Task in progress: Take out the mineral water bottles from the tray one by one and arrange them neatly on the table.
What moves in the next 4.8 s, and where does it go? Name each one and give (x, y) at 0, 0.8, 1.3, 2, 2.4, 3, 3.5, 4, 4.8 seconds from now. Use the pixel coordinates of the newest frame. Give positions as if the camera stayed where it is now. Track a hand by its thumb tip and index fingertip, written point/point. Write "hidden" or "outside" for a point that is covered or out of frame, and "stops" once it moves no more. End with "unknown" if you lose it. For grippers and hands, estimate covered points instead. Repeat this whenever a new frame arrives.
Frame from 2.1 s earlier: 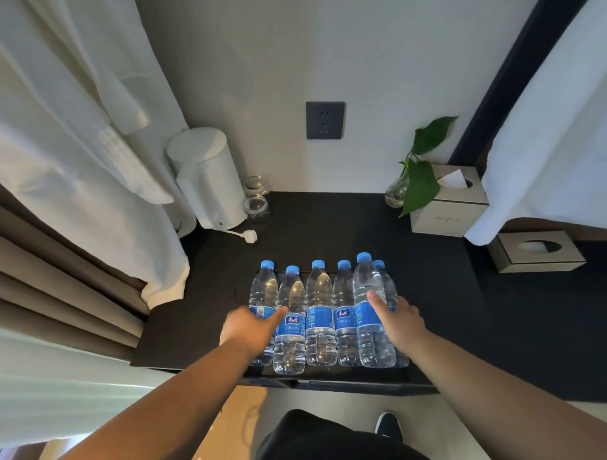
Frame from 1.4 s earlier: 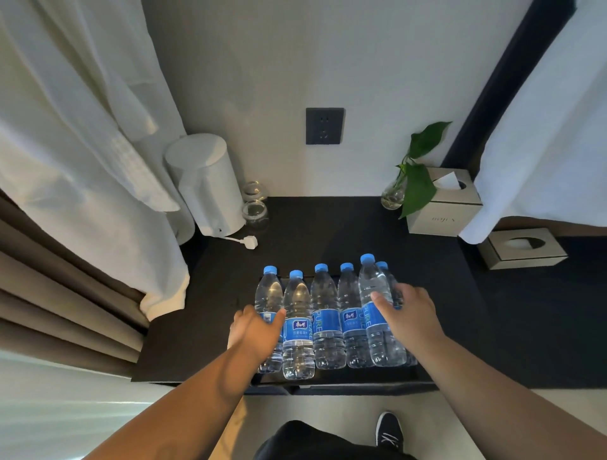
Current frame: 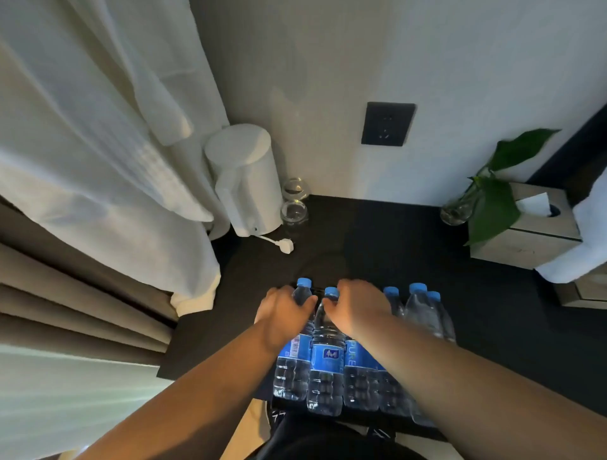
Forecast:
blue-capped water bottle: (295, 345) (294, 337) (299, 310) (315, 238) (327, 219) (334, 195) (331, 195) stops
blue-capped water bottle: (327, 355) (326, 352) (331, 321) (345, 240) (355, 219) (358, 198) (359, 202) stops
blue-capped water bottle: (360, 362) (360, 362) (360, 362) (360, 362) (360, 362) (360, 362) (360, 362) (333, 305) (330, 340)
blue-capped water bottle: (393, 368) (393, 368) (393, 368) (393, 368) (393, 368) (393, 368) (393, 368) (369, 324) (368, 338)
left hand: (313, 295)/(298, 303) (310, 275)/(296, 291) (317, 253)/(300, 263) (326, 203)/(314, 211) (335, 187)/(325, 191) (344, 166)/(331, 166) (335, 210)/(319, 202) (346, 284)/(331, 285) (348, 289)/(331, 298)
right hand: (325, 295)/(339, 297) (321, 283)/(334, 296) (331, 264)/(348, 273) (347, 199)/(360, 203) (354, 190)/(361, 186) (359, 173)/(367, 168) (361, 219)/(374, 212) (369, 282)/(379, 284) (352, 285)/(366, 296)

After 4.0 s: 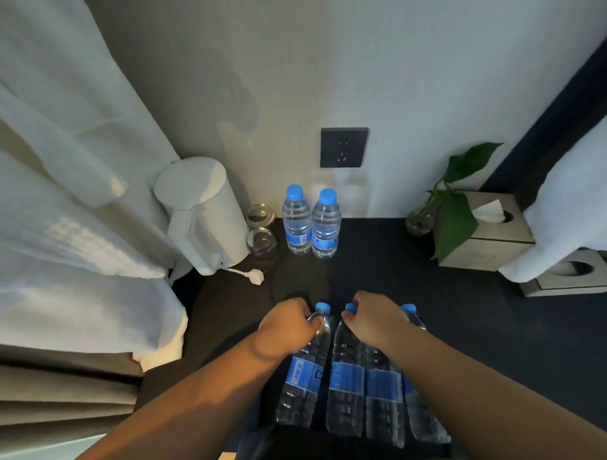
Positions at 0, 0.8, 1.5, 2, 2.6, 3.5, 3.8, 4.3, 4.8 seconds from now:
blue-capped water bottle: (305, 368) (308, 400) (320, 405) (318, 343) (295, 261) (298, 248) stops
blue-capped water bottle: (347, 374) (348, 385) (361, 394) (372, 335) (368, 250) (358, 229) stops
blue-capped water bottle: (423, 391) (423, 391) (423, 391) (423, 391) (423, 391) (423, 391) (423, 391) (428, 382) (424, 378)
left hand: (322, 314)/(308, 316) (325, 319)/(308, 330) (320, 312)/(307, 314) (311, 274)/(300, 278) (297, 231)/(288, 230) (306, 229)/(291, 221) (299, 263)/(280, 250) (337, 308)/(324, 304) (386, 320)/(367, 331)
right hand: (345, 307)/(355, 307) (329, 313)/(344, 322) (337, 300)/(351, 302) (350, 262)/(368, 265) (361, 218)/(368, 215) (357, 221)/(372, 213) (370, 267)/(379, 260) (396, 302)/(403, 299) (396, 312)/(413, 319)

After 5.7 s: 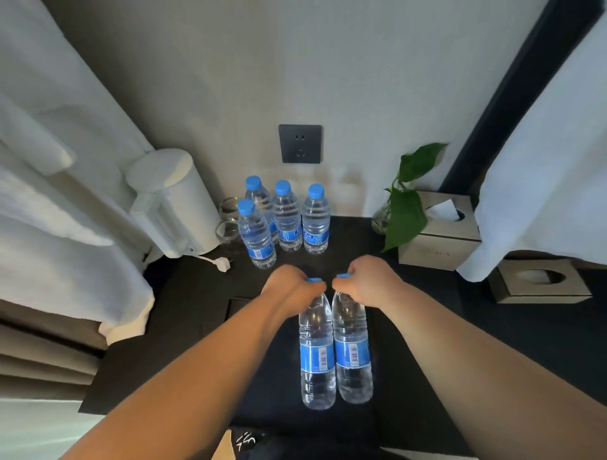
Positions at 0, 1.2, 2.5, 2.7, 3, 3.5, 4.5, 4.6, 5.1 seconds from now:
blue-capped water bottle: (287, 219) (287, 219) (282, 204) stops
blue-capped water bottle: (317, 349) (280, 250) (283, 241) stops
blue-capped water bottle: (351, 343) (312, 253) (314, 247) stops
left hand: (321, 284)/(308, 298) (281, 227)/(273, 229) (259, 180)/(253, 173) (258, 187)/(256, 183) (257, 182)/(256, 179) (260, 176)/(259, 173) (253, 180)/(259, 177) (252, 183)/(263, 175) (255, 176)/(255, 175)
right hand: (335, 283)/(351, 293) (308, 225)/(316, 223) (275, 189)/(284, 180) (275, 192)/(285, 187) (277, 182)/(285, 180) (277, 178)/(285, 178) (280, 177)/(287, 175) stops

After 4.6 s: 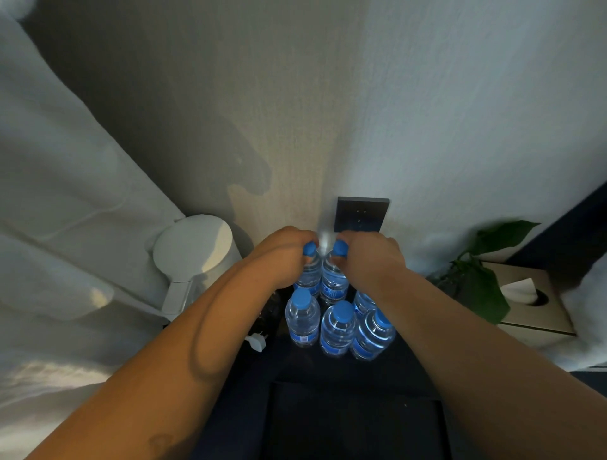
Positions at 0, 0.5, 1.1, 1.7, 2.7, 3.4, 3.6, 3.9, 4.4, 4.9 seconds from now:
left hand: (302, 260)/(312, 248) (306, 253)/(304, 249) (312, 252)/(304, 247) (316, 254)/(306, 246) (311, 250)/(309, 243) (311, 252)/(311, 248) (311, 251)/(311, 246) (310, 250)/(310, 244) (310, 250)/(310, 244) (312, 251)/(310, 235)

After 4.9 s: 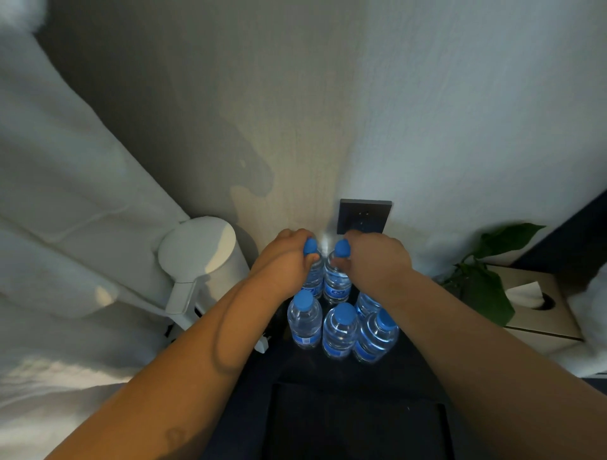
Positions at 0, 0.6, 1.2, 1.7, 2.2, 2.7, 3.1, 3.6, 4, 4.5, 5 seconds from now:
blue-capped water bottle: (313, 274) hidden hidden hidden hidden hidden hidden hidden (312, 254) stops
blue-capped water bottle: (305, 321) (305, 321) (305, 321) (305, 321) (305, 321) (305, 321) (305, 321) (305, 321) (305, 316) (310, 309) (311, 309)
blue-capped water bottle: (366, 304) (377, 296) (373, 281) (372, 279) (371, 280) (370, 279) (369, 280) (370, 281) (376, 263) stops
left hand: (314, 253)/(312, 237) (342, 269)/(342, 238) (340, 273)/(338, 241) (336, 273)/(338, 242) (332, 272)/(338, 242) (327, 272)/(338, 241) (327, 271)/(338, 241) (333, 269)/(341, 239) (325, 282)/(323, 256) (311, 305)/(308, 292) (315, 305)/(301, 294)
right hand: (333, 253)/(349, 242) (369, 280)/(384, 269) (371, 253)/(379, 249) (373, 251)/(380, 247) (385, 260)/(377, 252) (380, 260)/(377, 248) (381, 260)/(378, 249) (373, 258)/(376, 230) (357, 277)/(361, 267) (329, 313)/(340, 297) (337, 310)/(337, 298)

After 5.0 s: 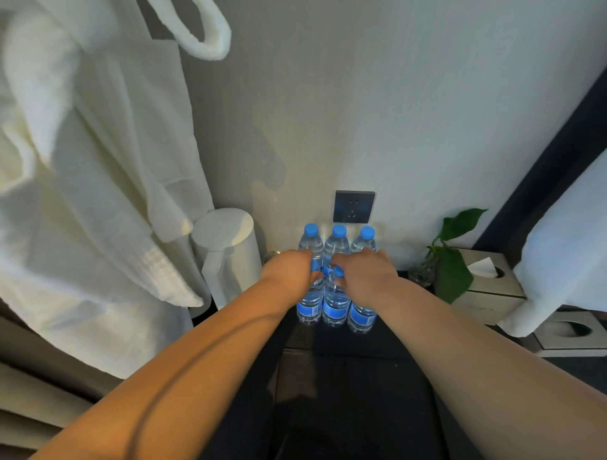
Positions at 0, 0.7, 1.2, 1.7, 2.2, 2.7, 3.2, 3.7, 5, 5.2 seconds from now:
blue-capped water bottle: (310, 297) (309, 296) (307, 295) (309, 293) (306, 291) (306, 290) (306, 282) (308, 281) hidden hidden
blue-capped water bottle: (336, 299) (333, 298) (332, 297) (333, 295) (331, 292) (331, 290) (331, 283) (331, 281) (342, 291) (342, 291)
blue-capped water bottle: (361, 315) (361, 315) (361, 315) (361, 315) (361, 315) (361, 315) (361, 315) (361, 315) (358, 300) (358, 298)
left hand: (319, 270)/(306, 263) (310, 269)/(305, 263) (307, 270)/(305, 263) (312, 266)/(304, 263) (312, 267)/(306, 257) (313, 265)/(306, 258) (313, 259)/(308, 255) (313, 255)/(308, 249) (337, 279)/(343, 248) (334, 280)/(343, 249)
right hand: (336, 274)/(335, 266) (334, 271)/(340, 270) (329, 272)/(342, 268) (338, 270)/(340, 260) (337, 267)/(338, 263) (332, 263)/(341, 256) (334, 256)/(341, 249) (334, 255)/(340, 246) (364, 279)/(375, 269) (362, 276)/(377, 264)

